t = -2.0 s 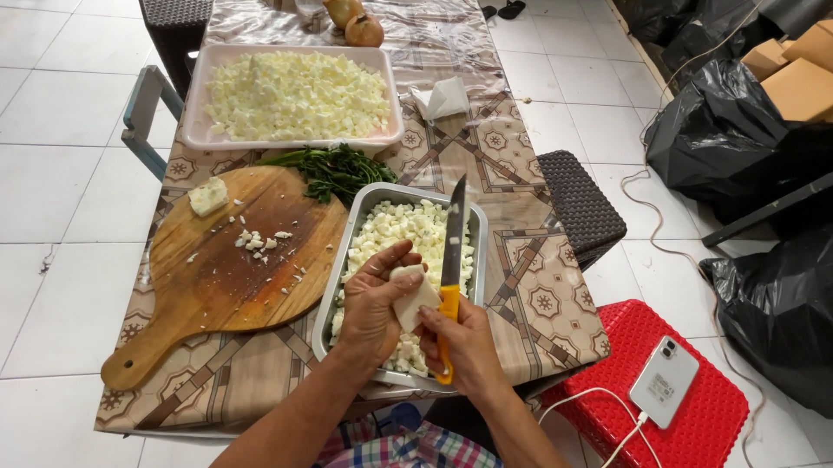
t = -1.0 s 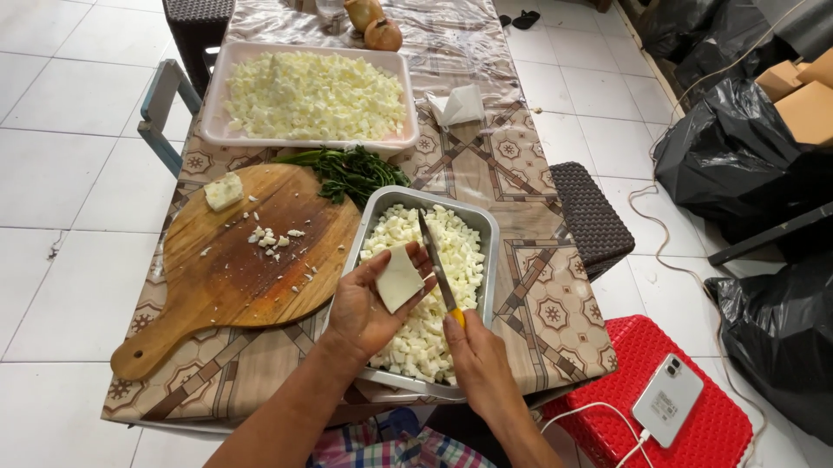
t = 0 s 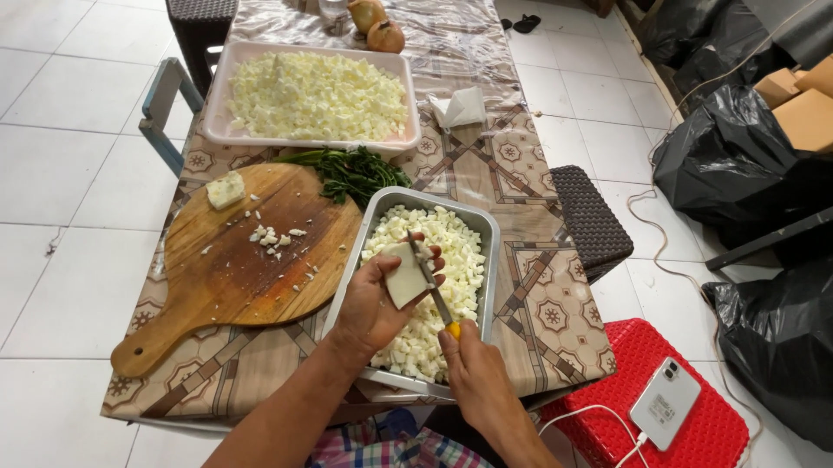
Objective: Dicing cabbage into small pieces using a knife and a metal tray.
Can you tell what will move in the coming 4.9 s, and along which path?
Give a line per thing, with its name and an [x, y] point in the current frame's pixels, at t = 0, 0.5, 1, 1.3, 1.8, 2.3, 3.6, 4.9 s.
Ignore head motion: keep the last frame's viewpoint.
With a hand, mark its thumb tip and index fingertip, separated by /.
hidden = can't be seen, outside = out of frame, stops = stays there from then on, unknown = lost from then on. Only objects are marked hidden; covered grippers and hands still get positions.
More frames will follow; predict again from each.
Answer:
flat white cabbage slice: [405, 274] [409, 277] [414, 275] [418, 272] [424, 267] [420, 269] [425, 267] [408, 282]
left hand: [399, 258]/[419, 237] [400, 257]/[424, 240] [404, 250]/[431, 234] [409, 251]/[437, 230] [406, 252]/[439, 229] [401, 257]/[434, 231] [399, 243]/[437, 226] [422, 277]/[421, 246]
right hand: [440, 334]/[448, 351] [436, 331]/[446, 353] [435, 332]/[445, 351] [437, 333]/[448, 353] [435, 335]/[442, 357] [430, 331]/[441, 353] [427, 338]/[439, 360] [427, 336]/[429, 352]

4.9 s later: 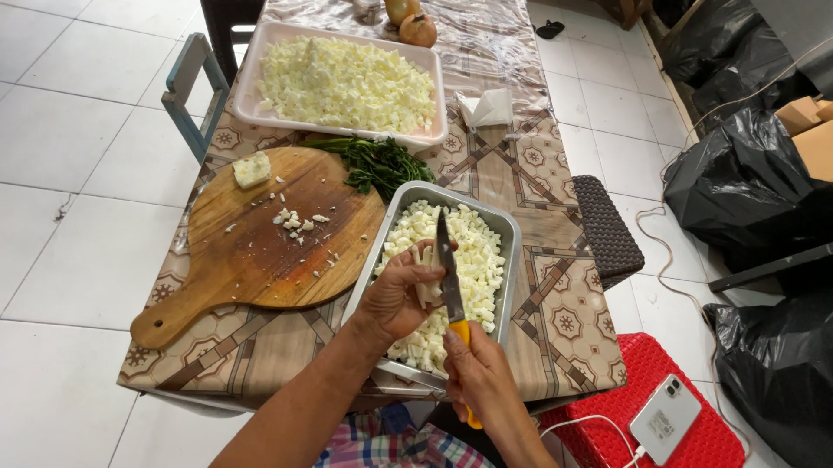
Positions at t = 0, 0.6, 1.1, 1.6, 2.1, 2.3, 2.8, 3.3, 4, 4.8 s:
yellow-handled knife: [452, 289] [486, 302] [488, 304] [482, 304] [477, 305] [476, 305] [474, 307] [473, 298] [468, 302] [459, 308]
flat white cabbage slice: [428, 277] [420, 290] [431, 298] [429, 302] [425, 298] [428, 302] [426, 294] [425, 295] [428, 290] [428, 287]
left hand: [444, 274]/[443, 243] [428, 246]/[462, 249] [430, 253]/[472, 258] [435, 257]/[477, 264] [427, 254]/[470, 264] [431, 258]/[472, 267] [427, 253]/[467, 258] [424, 249]/[467, 253] [426, 246]/[470, 252] [422, 243]/[472, 248]
right hand: [445, 332]/[445, 349] [500, 332]/[518, 346] [506, 321]/[531, 337] [501, 323]/[526, 334] [499, 322]/[524, 334] [496, 322]/[522, 333] [496, 327]/[520, 340] [495, 323]/[518, 341] [493, 325]/[518, 339] [477, 329]/[504, 341]

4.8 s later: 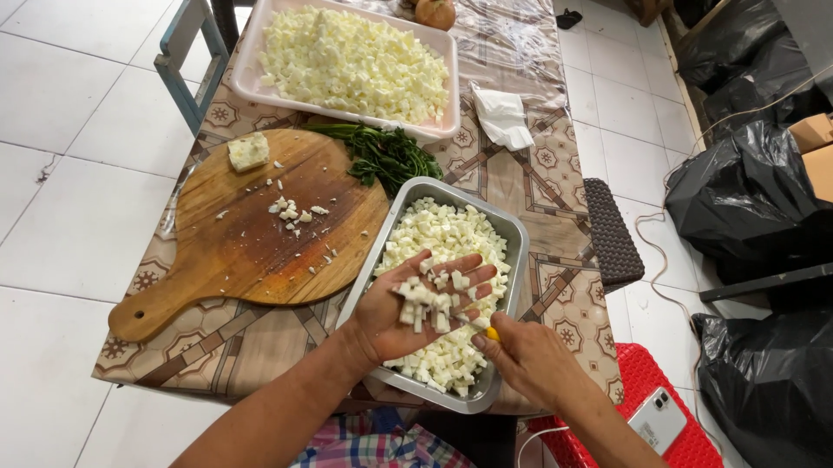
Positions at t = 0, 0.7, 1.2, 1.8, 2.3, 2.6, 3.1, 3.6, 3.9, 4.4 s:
yellow-handled knife: [459, 317] [457, 315] [458, 314] [486, 298] [491, 330] [506, 328] [444, 297] [485, 295] [474, 310] [465, 318]
flat white cabbage slice: [431, 298] [433, 284] [434, 282] [452, 276] hidden hidden hidden hidden hidden hidden
left hand: [428, 250]/[481, 259] [419, 249]/[472, 245] [420, 248]/[469, 242] [447, 252]/[461, 224] [469, 307]/[470, 308] [460, 253]/[469, 247] [392, 198]/[454, 215] [418, 246]/[420, 222] [274, 169]/[267, 137] [264, 152]/[265, 146]
right hand: [477, 341]/[503, 355] [474, 339]/[493, 364] [472, 335]/[500, 356] [503, 335]/[507, 362] [489, 353]/[500, 378] [517, 378]/[519, 403] [447, 342]/[445, 367] [482, 333]/[481, 362] [478, 345]/[485, 372] [470, 356]/[476, 379]

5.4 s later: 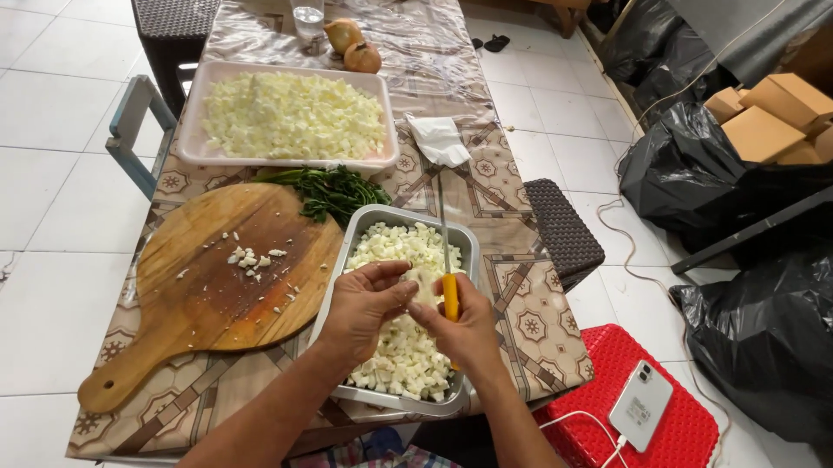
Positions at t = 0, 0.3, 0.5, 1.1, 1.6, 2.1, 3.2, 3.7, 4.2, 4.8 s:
yellow-handled knife: [446, 257] [462, 258] [438, 279] [415, 272] [420, 280] [403, 321] [404, 313] [404, 312] [401, 316] [399, 309]
thick pale cabbage chunk: [424, 286] [414, 301] [376, 290] [391, 303] [380, 303] [375, 293] [388, 287] stops
thin white cabbage piece: hidden [437, 283] hidden hidden hidden [400, 334] stops
left hand: [417, 283]/[407, 266] [401, 280]/[402, 262] [361, 265]/[388, 260] [356, 252]/[419, 239] [357, 258]/[409, 266] [370, 275]/[389, 254] [375, 276]/[402, 253] [376, 276]/[409, 254] [388, 290]/[406, 269] [383, 289]/[405, 261]
right hand: [412, 306]/[433, 295] [435, 291]/[445, 292] [408, 307]/[426, 287] [397, 315]/[400, 297] [415, 310]/[408, 302] [406, 362]/[421, 375] [406, 351]/[426, 371] [404, 355]/[421, 373] [396, 348]/[415, 372] [400, 343]/[405, 366]

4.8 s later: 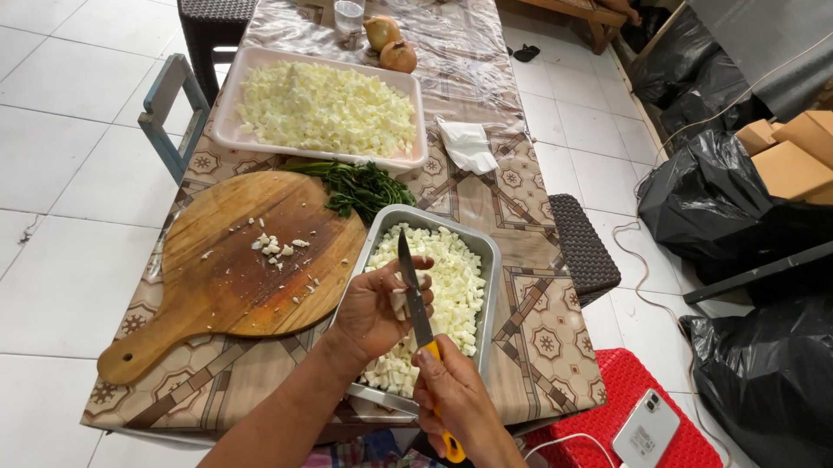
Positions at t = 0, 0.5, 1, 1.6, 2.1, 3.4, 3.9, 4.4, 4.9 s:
yellow-handled knife: [418, 312] [452, 310] [413, 289] [447, 310] [417, 290] [458, 323] [461, 331] [449, 329] [452, 336]
thick pale cabbage chunk: [406, 294] [388, 302] [407, 321] [395, 312] [411, 323] [397, 318] [402, 327] [400, 326] [408, 326]
left hand: [403, 290]/[426, 265] [372, 259]/[415, 273] [403, 279]/[442, 291] [374, 278]/[412, 270] [403, 288]/[447, 290] [395, 278]/[433, 281] [402, 286]/[442, 292] [392, 279]/[439, 286] [398, 282]/[446, 288]
right hand: [416, 346]/[418, 370] [470, 349]/[470, 366] [419, 329]/[419, 320] [438, 352]/[443, 343] [416, 329]/[418, 316] [479, 345]/[502, 351] [485, 353]/[509, 360] [467, 353]/[491, 368] [472, 356]/[495, 367]

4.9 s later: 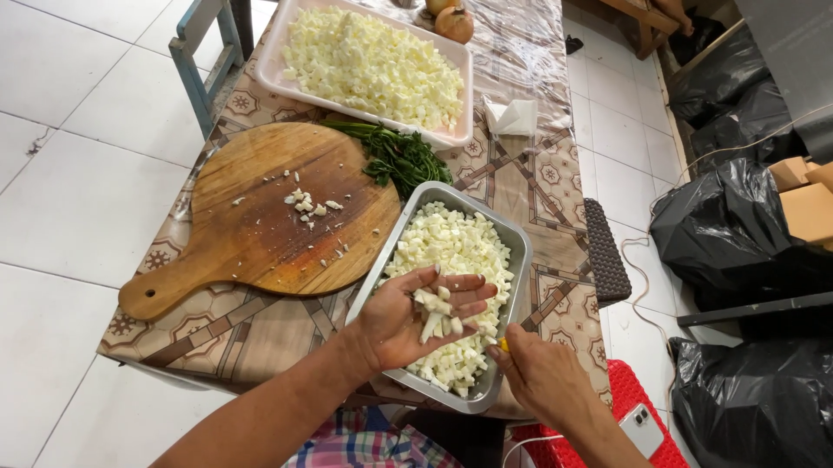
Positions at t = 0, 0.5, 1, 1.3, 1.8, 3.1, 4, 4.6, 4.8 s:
yellow-handled knife: [474, 328] [478, 316] [480, 325] [467, 324] [469, 327] [508, 298] [518, 310] [496, 316] [498, 317]
thick pale cabbage chunk: [437, 312] [434, 302] [437, 297] [441, 298] [441, 290] hidden hidden hidden hidden
left hand: [434, 265]/[482, 280] [433, 258]/[472, 271] [436, 254]/[477, 264] [434, 258]/[481, 272] [436, 258]/[481, 262] [468, 268]/[480, 260] [439, 321]/[446, 292] [453, 299]/[448, 278] [445, 274]/[456, 255]
right hand: [493, 351]/[513, 365] [498, 345]/[520, 361] [498, 350]/[514, 367] [488, 350]/[508, 366] [479, 351]/[501, 367] [512, 331]/[529, 365] [520, 344]/[525, 379] [503, 349]/[506, 377] [503, 352]/[513, 383]

